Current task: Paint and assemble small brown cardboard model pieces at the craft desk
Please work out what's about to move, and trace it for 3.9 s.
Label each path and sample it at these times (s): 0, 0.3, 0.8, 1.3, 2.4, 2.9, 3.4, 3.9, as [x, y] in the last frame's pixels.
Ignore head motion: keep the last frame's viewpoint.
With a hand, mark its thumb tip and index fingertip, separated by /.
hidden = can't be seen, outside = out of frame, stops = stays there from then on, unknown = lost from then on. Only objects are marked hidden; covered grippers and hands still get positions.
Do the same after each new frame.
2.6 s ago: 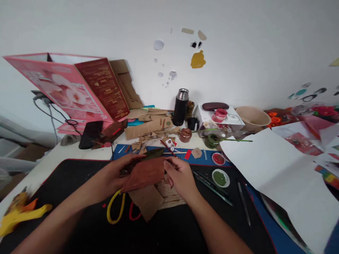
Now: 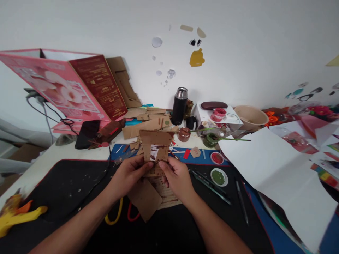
brown-painted cardboard piece: [155, 151] [157, 148] [155, 151] [160, 151] [160, 145] [161, 177] [144, 163] [148, 164]
left hand: [157, 163]/[158, 164] [155, 159]/[158, 159] [154, 164]/[158, 161] [158, 160]/[161, 157] [160, 165]/[158, 166] [135, 153]/[143, 144] [121, 147]/[132, 140] [135, 163]/[140, 143]
right hand: [159, 161]/[158, 167] [160, 159]/[159, 167] [157, 162]/[155, 166] [160, 158]/[158, 164] [157, 162]/[158, 166] [166, 157]/[162, 157] [165, 159]/[162, 171] [164, 159]/[163, 167]

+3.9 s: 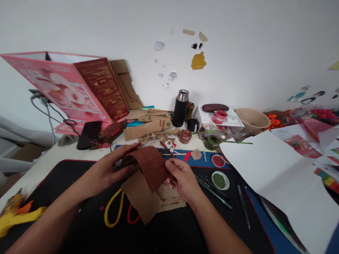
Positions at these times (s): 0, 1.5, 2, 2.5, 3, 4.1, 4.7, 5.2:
brown-painted cardboard piece: [148, 166] [142, 170] [134, 152] [139, 152] [141, 151] [137, 147] [140, 147] [142, 150]
left hand: [136, 165]/[141, 145] [136, 176]/[140, 149] [131, 152]/[131, 137] [137, 151]/[136, 139] [139, 156]/[138, 138] [134, 154]/[135, 136] [135, 154]/[136, 138] [135, 158]/[138, 141]
right hand: [165, 161]/[164, 169] [162, 162]/[159, 172] [162, 160]/[157, 170] [162, 160]/[157, 171] [161, 161]/[156, 171] [153, 154]/[153, 156] [153, 153]/[150, 152] [154, 153]/[153, 155]

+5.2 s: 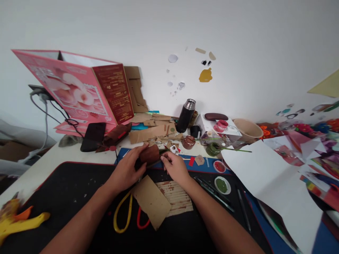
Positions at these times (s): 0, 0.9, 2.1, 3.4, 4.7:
brown-painted cardboard piece: [150, 155] [152, 155] [151, 161] [148, 159] [152, 165]
dark green cardboard boat hull: [159, 155] [159, 155] [159, 155] [159, 155] [146, 179]
left hand: [144, 162]/[148, 145] [149, 163]/[152, 146] [138, 165]/[140, 163] [135, 158]/[138, 154] [140, 164]/[142, 160]
right hand: [161, 157]/[159, 160] [159, 158]/[157, 158] [157, 163]/[158, 165] [160, 159]/[159, 163] [160, 159]/[160, 165]

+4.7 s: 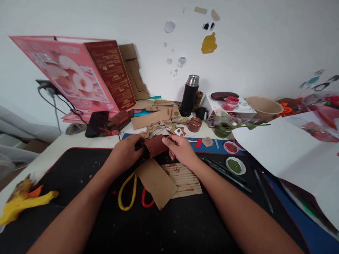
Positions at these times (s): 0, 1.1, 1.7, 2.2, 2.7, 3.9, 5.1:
brown-painted cardboard piece: [156, 145] [155, 142] [154, 142] [155, 144] [148, 138] [157, 144] [158, 145]
dark green cardboard boat hull: [148, 156] [149, 155] [148, 155] [148, 157] [149, 148] [161, 131] [161, 133]
right hand: [162, 138]/[164, 145] [163, 137]/[167, 146] [162, 138]/[167, 148] [161, 140]/[168, 151] [169, 131]/[167, 141] [165, 135]/[173, 147] [165, 135]/[171, 147]

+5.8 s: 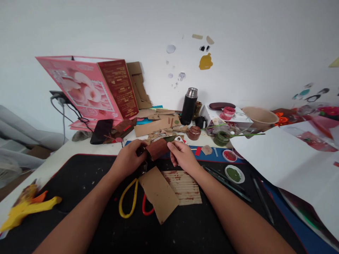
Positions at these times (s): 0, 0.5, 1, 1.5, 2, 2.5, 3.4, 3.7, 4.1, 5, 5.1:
brown-painted cardboard piece: [157, 149] [149, 140] [152, 141] [155, 143] [156, 144] [154, 142] [154, 141] [156, 140] [155, 139] [158, 139] [158, 139]
plain cardboard rectangle: [158, 194] [158, 194] [158, 194] [158, 194] [158, 194] [158, 194] [156, 202] [154, 172] [160, 152] [165, 145] [165, 145]
dark green cardboard boat hull: [165, 141] [153, 148] [148, 156] [147, 159] [149, 160] [148, 160] [149, 157] [144, 155] [143, 153] [147, 162] [147, 162]
left hand: [146, 151]/[147, 147] [146, 146]/[145, 146] [146, 148]/[144, 146] [146, 149]/[146, 146] [146, 149]/[145, 147] [147, 149]/[144, 147] [148, 150]/[146, 146] [150, 150]/[148, 147] [153, 152]/[151, 145] [152, 151]/[155, 146] unknown
right hand: [166, 142]/[169, 150] [164, 145]/[165, 152] [149, 171]/[146, 157] [150, 170]/[152, 155] [152, 168]/[154, 157] [152, 167]/[153, 159] [154, 173]/[159, 173] [163, 151]/[168, 154] [174, 140]/[179, 143] [181, 136]/[185, 138] [181, 136]/[185, 138]

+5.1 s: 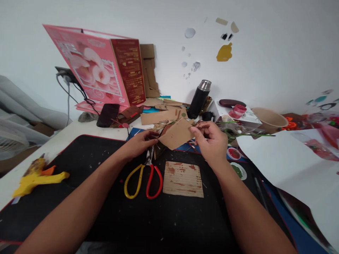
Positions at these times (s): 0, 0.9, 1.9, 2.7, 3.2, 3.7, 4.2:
brown-painted cardboard piece: [166, 129] [165, 130] [164, 127] [162, 132] [160, 135] stops
plain cardboard rectangle: [176, 134] [174, 136] [175, 134] [156, 128] [167, 156] [178, 142] [177, 144]
right hand: [192, 128]/[195, 130] [187, 131]/[190, 133] [195, 124]/[198, 130] [171, 139]/[174, 143] [165, 147]/[166, 148] [181, 130]/[180, 137] [180, 131]/[179, 140]

